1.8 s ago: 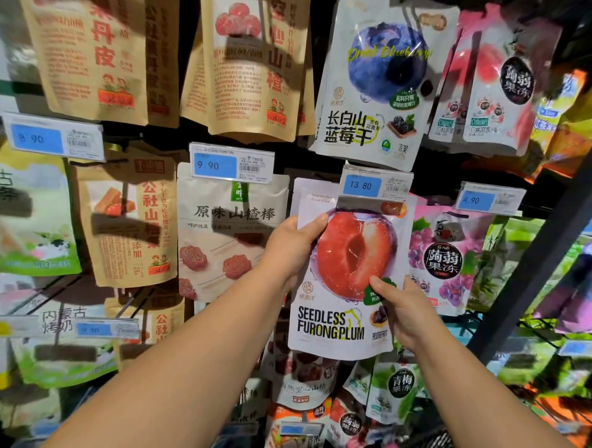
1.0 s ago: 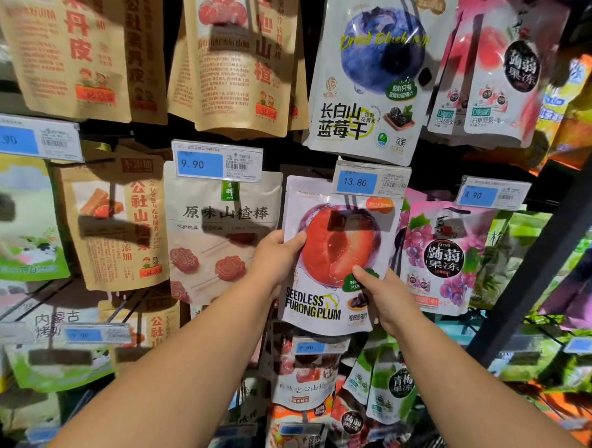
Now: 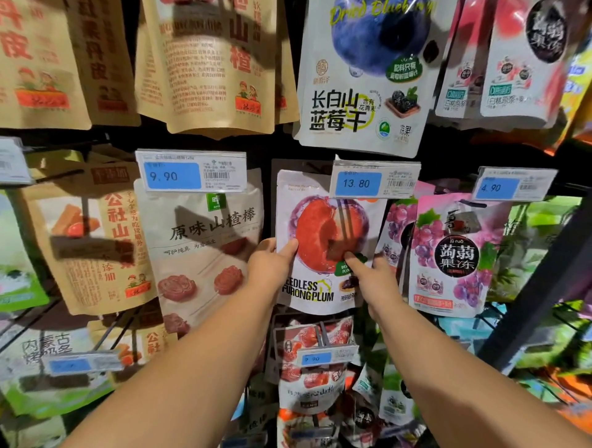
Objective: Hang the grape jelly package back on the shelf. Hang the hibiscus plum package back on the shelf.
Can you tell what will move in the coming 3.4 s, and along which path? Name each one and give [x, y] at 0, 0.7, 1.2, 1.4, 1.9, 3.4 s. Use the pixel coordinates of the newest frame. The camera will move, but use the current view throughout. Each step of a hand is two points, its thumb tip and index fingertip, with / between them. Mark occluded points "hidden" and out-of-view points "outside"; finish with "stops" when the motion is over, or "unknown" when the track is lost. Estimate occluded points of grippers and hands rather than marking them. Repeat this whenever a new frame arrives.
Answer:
left hand: [296, 238]/[279, 240] [316, 312]/[291, 327] [404, 377]/[391, 357] outside outside outside
right hand: [344, 253]/[355, 265] [359, 322]/[365, 319] outside outside outside outside

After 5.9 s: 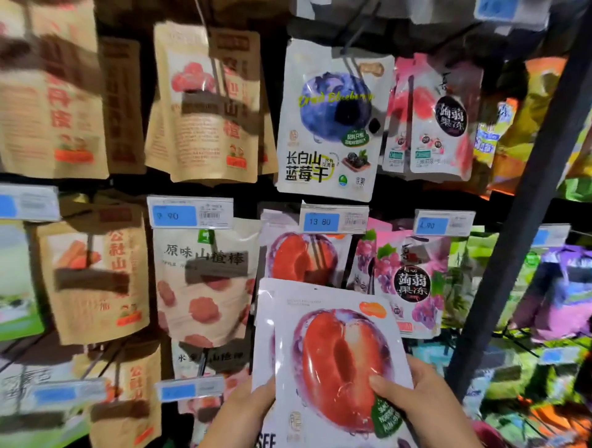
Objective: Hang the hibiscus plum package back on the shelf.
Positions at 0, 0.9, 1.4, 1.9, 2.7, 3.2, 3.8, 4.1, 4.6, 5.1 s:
white seedless plum pouch: [265, 360] [248, 425] [250, 411] [253, 415] [246, 405] [256, 391] [256, 388] [255, 377] [261, 373] [258, 341]
white seedless plum pouch: [338, 374] [325, 321] [326, 308] [328, 309] [323, 318] [332, 304] [331, 306] [330, 304] [334, 304] [328, 303]
left hand: [297, 362]/[282, 355] [291, 353]/[267, 379] [284, 330]/[253, 349] [289, 332]/[258, 355] [286, 325]/[251, 348] [290, 314]/[258, 341] [296, 312]/[259, 335] [293, 301]/[260, 323] [299, 295]/[266, 321] [298, 267]/[267, 288]
right hand: [359, 394]/[369, 359] [353, 306]/[353, 294] [356, 292]/[354, 279] [358, 292]/[356, 282] [352, 291]/[349, 281] [360, 287]/[356, 277] [357, 283]/[353, 276] [358, 286]/[352, 281] [360, 284]/[354, 280] [357, 276]/[352, 268]

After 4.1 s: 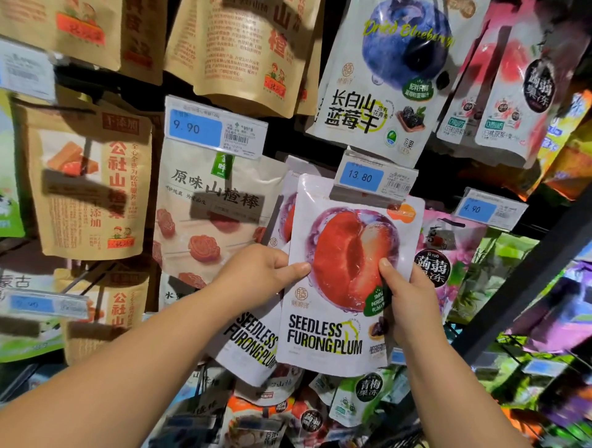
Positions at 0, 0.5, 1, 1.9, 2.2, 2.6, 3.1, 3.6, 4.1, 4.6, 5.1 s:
white seedless plum pouch: [256, 333] [263, 330] [265, 296] [278, 264] [280, 262] [282, 258] [279, 261] [285, 260] [281, 261] [276, 268] [277, 267]
white seedless plum pouch: [348, 274] [351, 275] [346, 272] [343, 287] [348, 282] [349, 273] [344, 278] [348, 279] [345, 278] [336, 287] [344, 291]
left hand: [309, 262]/[270, 278] [317, 258]/[278, 277] [322, 227]/[285, 242] [327, 205]/[296, 232] [328, 200]/[296, 221] [326, 197]/[295, 217] [333, 199]/[311, 221] [329, 195]/[314, 211] [329, 199]/[309, 216] [308, 203]/[285, 231] [313, 207]/[290, 236]
right hand: [379, 262]/[375, 256] [382, 260]/[376, 255] [380, 251]/[376, 242] [385, 221]/[385, 213] [386, 215]/[390, 207] [378, 208]/[383, 201] [375, 209]/[379, 205] [379, 210]/[383, 203] [372, 209]/[376, 201] [366, 220]/[368, 213] [379, 222]/[383, 213]

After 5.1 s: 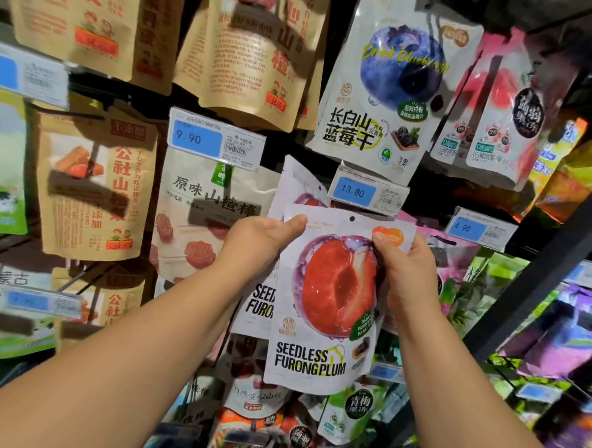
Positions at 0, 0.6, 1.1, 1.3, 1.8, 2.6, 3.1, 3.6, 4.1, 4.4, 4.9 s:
white seedless plum pouch: [268, 272] [293, 291] [313, 279] [313, 277] [320, 263] [318, 268] [324, 266] [334, 253] [333, 249] [324, 253] [322, 251]
white seedless plum pouch: [333, 300] [337, 370] [354, 355] [364, 354] [362, 333] [355, 334] [360, 334] [368, 329] [364, 323] [359, 324] [356, 319]
left hand: [307, 216]/[283, 243] [285, 268]/[273, 253] [318, 219]/[317, 210] [327, 220]/[326, 214] [336, 208]/[334, 204] [330, 208]/[320, 202] [347, 221]/[351, 207] [353, 212]/[356, 198] [344, 204]/[347, 189] [347, 207]/[348, 192] [337, 198]/[345, 183]
right hand: [372, 234]/[376, 226] [361, 239]/[359, 274] [379, 245]/[382, 246] [380, 239]/[380, 242] [383, 228]/[383, 239] [377, 236]/[376, 243] [383, 229]/[383, 240] [394, 224]/[391, 239] [389, 224]/[385, 230] [382, 228]/[378, 237] [386, 223]/[381, 234]

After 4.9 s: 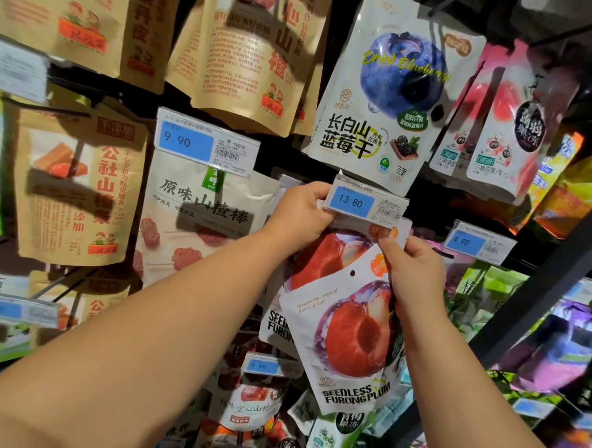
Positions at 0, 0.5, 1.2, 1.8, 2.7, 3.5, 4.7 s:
white seedless plum pouch: [316, 266] [316, 266] [319, 248] [274, 195] [274, 195] [274, 195] hidden
white seedless plum pouch: [350, 334] [351, 337] [336, 323] [339, 311] [338, 291] [336, 296] [318, 274]
left hand: [333, 208]/[342, 192] [342, 213]/[337, 204] [330, 210]/[315, 202] [335, 249]/[328, 228] [334, 219]/[343, 200] [343, 217]/[348, 200] [312, 230]/[308, 193]
right hand: [383, 235]/[377, 245] [380, 238]/[378, 250] [386, 236]/[396, 246] [406, 226]/[395, 252] [376, 243]/[378, 234] [374, 245]/[376, 236] [357, 244]/[356, 242]

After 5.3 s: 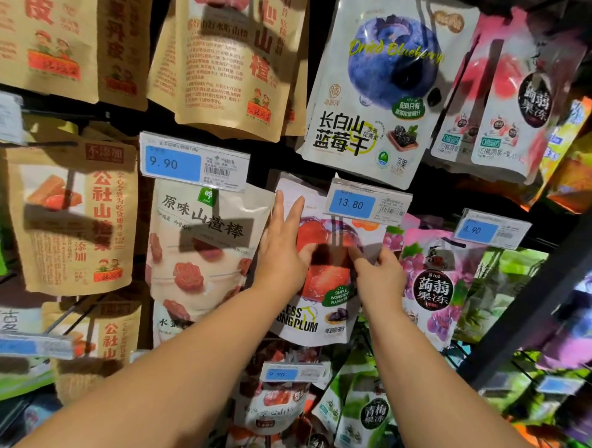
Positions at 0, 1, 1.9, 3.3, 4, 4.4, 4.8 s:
white dried blueberry pouch: hidden outside outside outside [411, 440] [285, 365] [366, 178]
left hand: [312, 241]/[300, 194] outside outside outside [377, 433]/[359, 369] [265, 331]/[263, 273] [351, 155]/[341, 140]
right hand: [354, 245]/[364, 264] outside outside outside outside/[390, 400] [301, 378]/[307, 324] [359, 230]/[382, 200]

